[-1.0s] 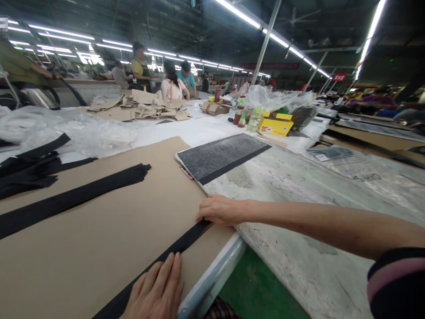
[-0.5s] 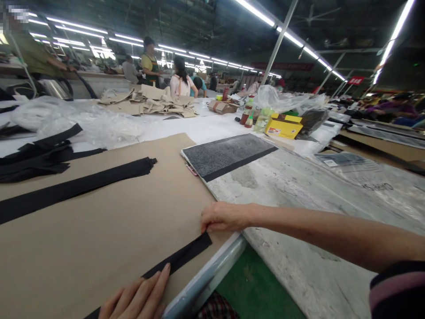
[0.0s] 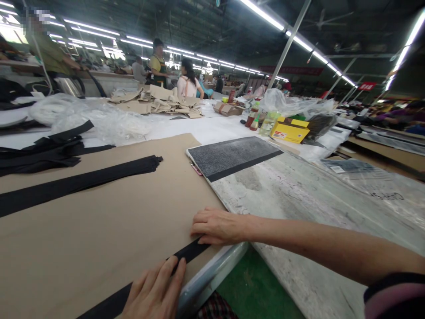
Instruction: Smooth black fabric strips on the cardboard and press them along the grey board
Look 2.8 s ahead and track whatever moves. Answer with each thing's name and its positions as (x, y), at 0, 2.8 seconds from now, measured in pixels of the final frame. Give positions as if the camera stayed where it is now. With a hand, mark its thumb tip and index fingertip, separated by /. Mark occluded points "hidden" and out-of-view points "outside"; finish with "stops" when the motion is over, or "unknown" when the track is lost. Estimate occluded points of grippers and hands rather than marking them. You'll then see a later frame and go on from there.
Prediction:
black fabric strip: (143, 284) (153, 280)
left hand: (170, 284)/(185, 263) (179, 285)/(197, 262)
right hand: (201, 245)/(195, 238) (192, 249)/(193, 243)

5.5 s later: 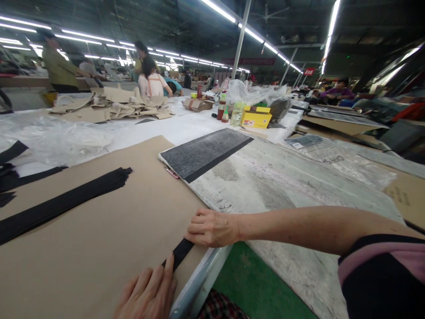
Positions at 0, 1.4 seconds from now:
right hand: (192, 241)/(192, 238) (200, 235)/(188, 232)

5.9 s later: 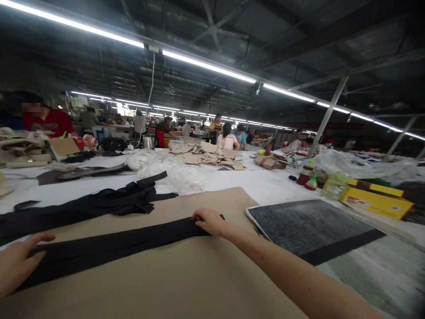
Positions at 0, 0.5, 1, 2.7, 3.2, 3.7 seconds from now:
black fabric strip: (347, 245) (347, 245) (378, 253) hidden hidden hidden
right hand: (198, 223)/(193, 219) (251, 226)/(244, 224) (320, 277)/(307, 264) unknown

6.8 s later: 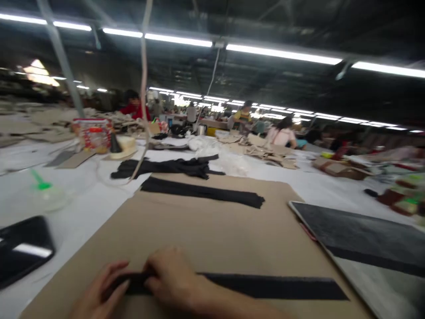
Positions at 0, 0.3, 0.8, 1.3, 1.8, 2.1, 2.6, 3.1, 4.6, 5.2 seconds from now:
black fabric strip: (236, 284) (239, 284) (238, 285) (238, 286) (233, 285) (229, 285) (224, 286) (236, 285) (241, 286) (240, 288)
right hand: (146, 286)/(144, 281) (142, 285)/(137, 280) (138, 281)/(132, 280) (142, 279)/(129, 286) (139, 286)/(130, 288) (136, 288)/(126, 286) (137, 288)/(122, 283) (153, 282)/(150, 288) (192, 292)/(187, 292) (202, 294)/(203, 296)

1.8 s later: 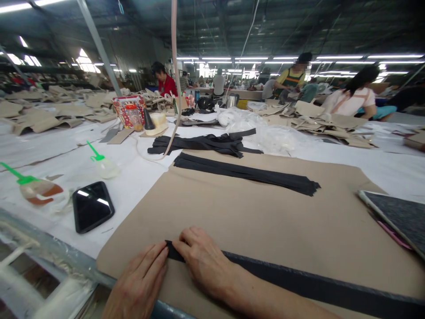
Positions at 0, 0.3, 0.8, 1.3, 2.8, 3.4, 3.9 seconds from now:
black fabric strip: (286, 278) (280, 277) (274, 277) (290, 279) (295, 281) (291, 280) (281, 282)
left hand: (162, 271)/(170, 250) (162, 271)/(169, 250) (161, 268)/(168, 247) (161, 267)/(171, 248) (156, 265)/(183, 247) (210, 277)/(225, 259) (204, 275)/(236, 262)
right hand: (182, 251)/(174, 251) (180, 252)/(171, 248) (180, 253)/(167, 245) (194, 251)/(192, 255) (235, 271)/(230, 269) (247, 277)/(247, 278) (281, 288)/(280, 289)

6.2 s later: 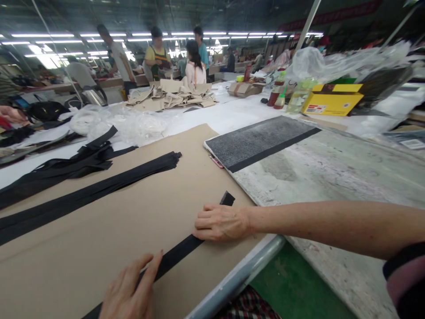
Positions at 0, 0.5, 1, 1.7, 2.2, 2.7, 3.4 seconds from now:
black fabric strip: (171, 257) (190, 242) (194, 238) (200, 234) (204, 230) (204, 229) (179, 253)
left hand: (143, 286)/(163, 252) (180, 257)/(198, 232) (180, 252)/(200, 230) (199, 238)/(216, 218) (205, 237)/(220, 216) (207, 238)/(220, 215) (201, 250)/(208, 227)
right hand: (203, 235)/(203, 235) (215, 226)/(214, 225) (225, 220)/(222, 218) (232, 214)/(231, 213) (238, 209)/(235, 208) (251, 206)/(243, 205) (233, 230)/(214, 218)

